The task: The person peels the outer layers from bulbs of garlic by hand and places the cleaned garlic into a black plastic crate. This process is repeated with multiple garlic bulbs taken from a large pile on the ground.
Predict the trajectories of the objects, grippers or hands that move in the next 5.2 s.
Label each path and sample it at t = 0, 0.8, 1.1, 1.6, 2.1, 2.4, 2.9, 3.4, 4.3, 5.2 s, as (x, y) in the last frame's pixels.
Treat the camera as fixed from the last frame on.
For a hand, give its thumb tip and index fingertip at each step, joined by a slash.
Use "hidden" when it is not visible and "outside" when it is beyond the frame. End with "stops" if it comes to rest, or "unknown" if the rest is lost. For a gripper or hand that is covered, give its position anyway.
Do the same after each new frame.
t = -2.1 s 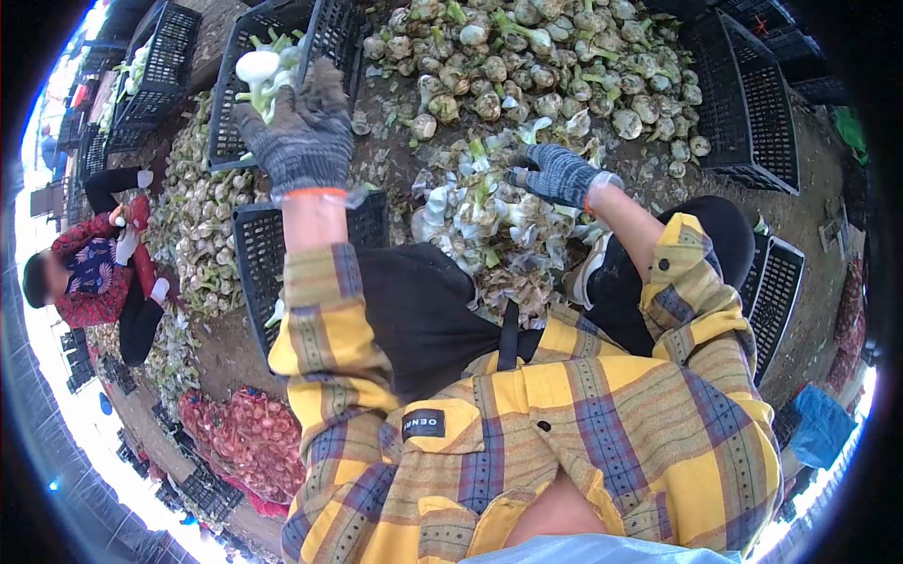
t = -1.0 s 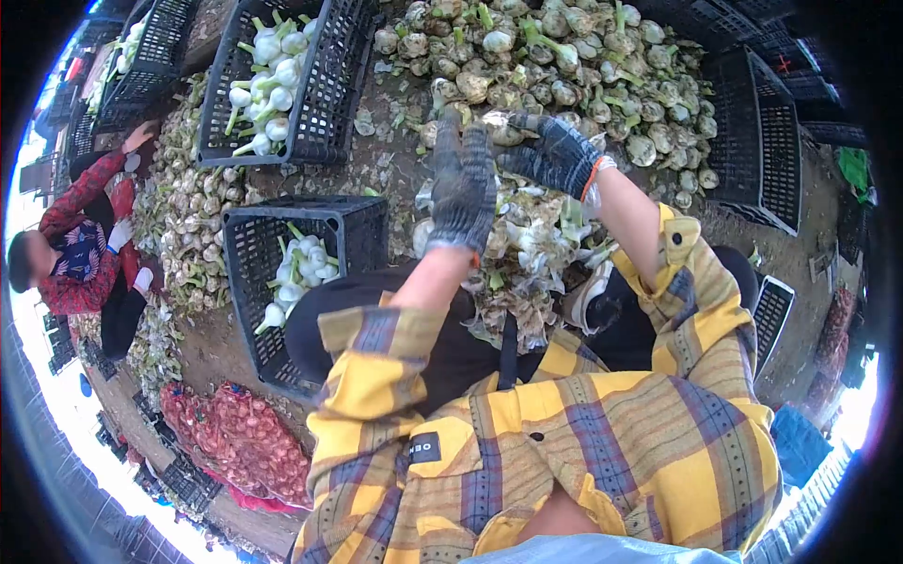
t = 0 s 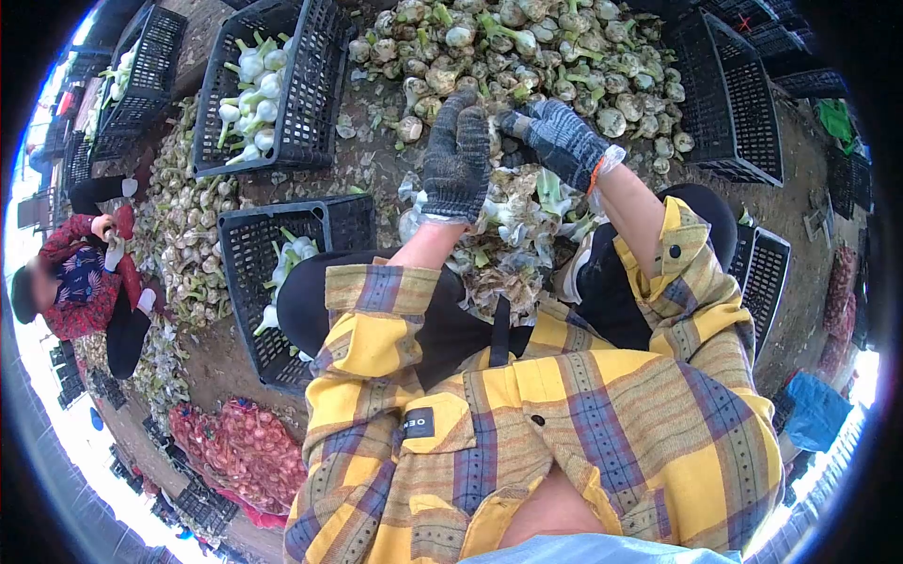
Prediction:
garlic bulb with green stem: (492, 124) (482, 125) (481, 123) (488, 122) (477, 119) (464, 119) (452, 121) (412, 116) (463, 136) (459, 129)
left hand: (473, 116)/(469, 99) (470, 110)/(475, 111) (465, 109)/(482, 114) (470, 106)/(488, 113) (466, 98)/(476, 106) (441, 97)/(458, 101) (430, 94)/(445, 101) (376, 88)/(392, 90) (438, 87)/(451, 84) (431, 95)/(442, 101)
right hand: (502, 118)/(510, 141) (503, 111)/(503, 114) (507, 109)/(504, 114) (510, 113)/(503, 115) (506, 109)/(499, 105) (515, 101)/(499, 105) (511, 105)/(492, 105) (520, 148)/(510, 130) (486, 118)/(472, 130) (489, 122)/(475, 131)

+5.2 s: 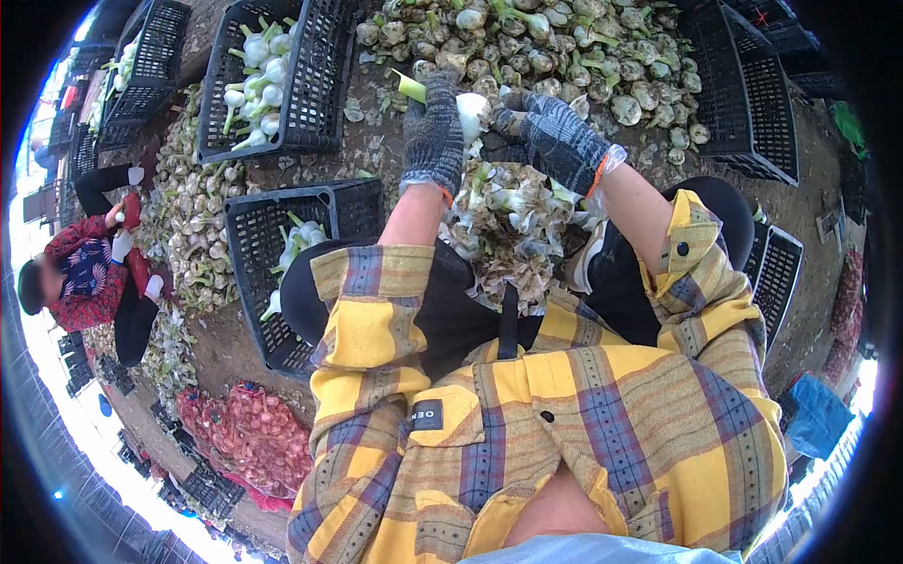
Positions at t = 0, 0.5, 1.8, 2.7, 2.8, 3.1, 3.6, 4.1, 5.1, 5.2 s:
garlic bulb with green stem: (468, 113) (466, 112) (462, 122) (452, 118) (458, 117) (458, 120) (447, 120) (222, 66) hidden hidden
left hand: (439, 77)/(451, 84) (436, 76)/(438, 89) (429, 88)/(452, 88) (417, 80)/(437, 100) (439, 86)/(442, 97) (435, 87)/(442, 98) (409, 94)/(432, 99) (241, 110)/(290, 84) (426, 93)/(420, 74) (395, 104)/(387, 87)
right hand: (499, 107)/(486, 116) (500, 105)/(487, 110) (496, 122)/(486, 100) (484, 198)/(490, 182) (477, 112)/(491, 137) (478, 118)/(476, 121) (483, 172)/(489, 167) (512, 139)/(515, 113) (521, 126)/(527, 113) (530, 111)/(534, 108)

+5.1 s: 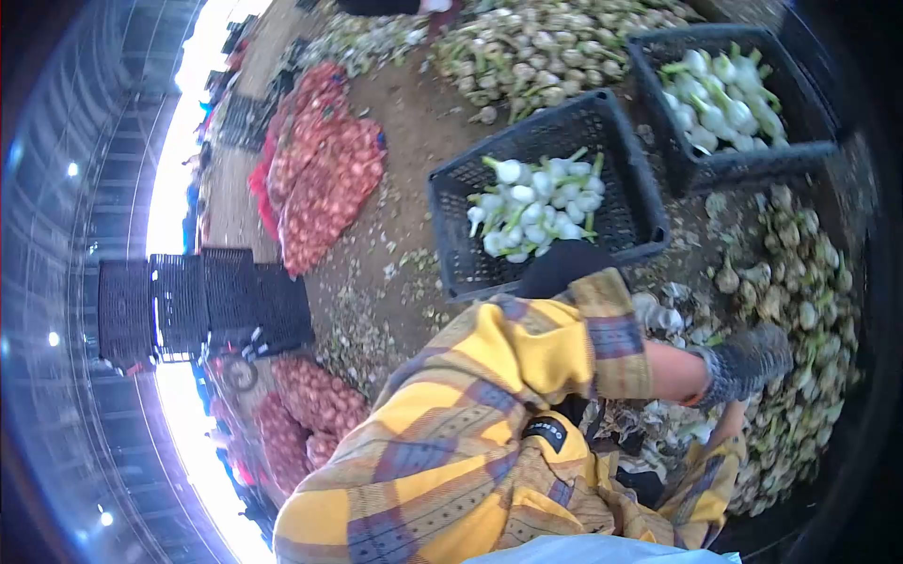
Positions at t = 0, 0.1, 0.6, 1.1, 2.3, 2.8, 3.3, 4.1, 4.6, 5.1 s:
garlic bulb with green stem: hidden hidden hidden hidden (748, 466) (748, 477) (737, 481) (738, 480) (741, 471) (759, 442)
left hand: (778, 373)/(789, 355) (777, 361)/(785, 338) (767, 333)/(764, 282) (770, 413)/(779, 364) (774, 442)/(765, 451) (765, 482)/(758, 471) (746, 489)/(745, 472) (749, 485)/(747, 473) (760, 456)/(754, 454) (784, 432)/(780, 433)
right hand: (731, 389)/(739, 386) (743, 396)/(743, 392) (783, 361)/(772, 334) (777, 423)/(772, 396) (744, 493)/(740, 487) (748, 500)/(753, 488) (747, 493)/(750, 484) (743, 501)/(748, 494) (743, 505)/(747, 497) (730, 490)/(737, 481)

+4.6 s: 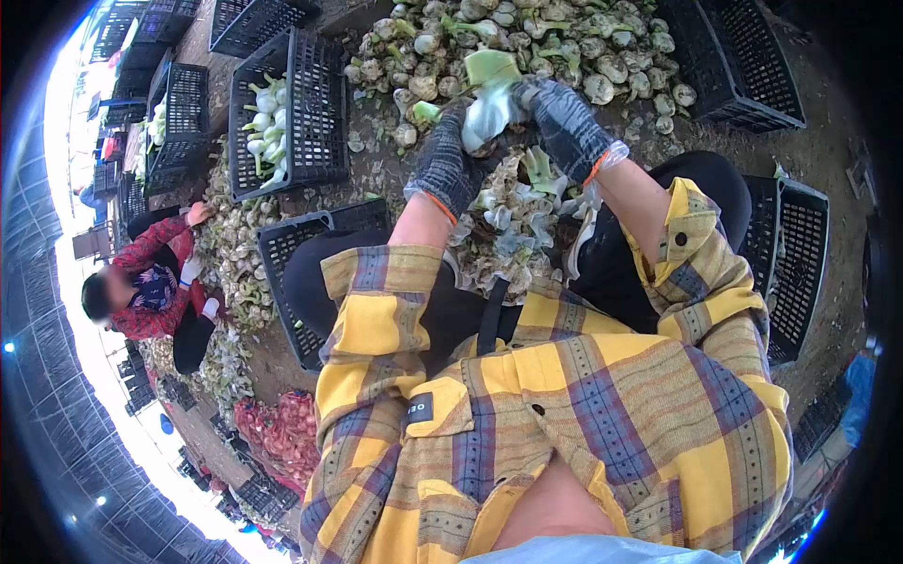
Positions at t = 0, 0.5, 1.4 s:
garlic bulb with green stem: (477, 124) (421, 122) (467, 135)
left hand: (456, 103)/(476, 105) (394, 99)/(410, 96) (450, 97)/(450, 98)
right hand: (522, 97)/(513, 96) (533, 120)/(531, 109) (492, 130)/(503, 123)

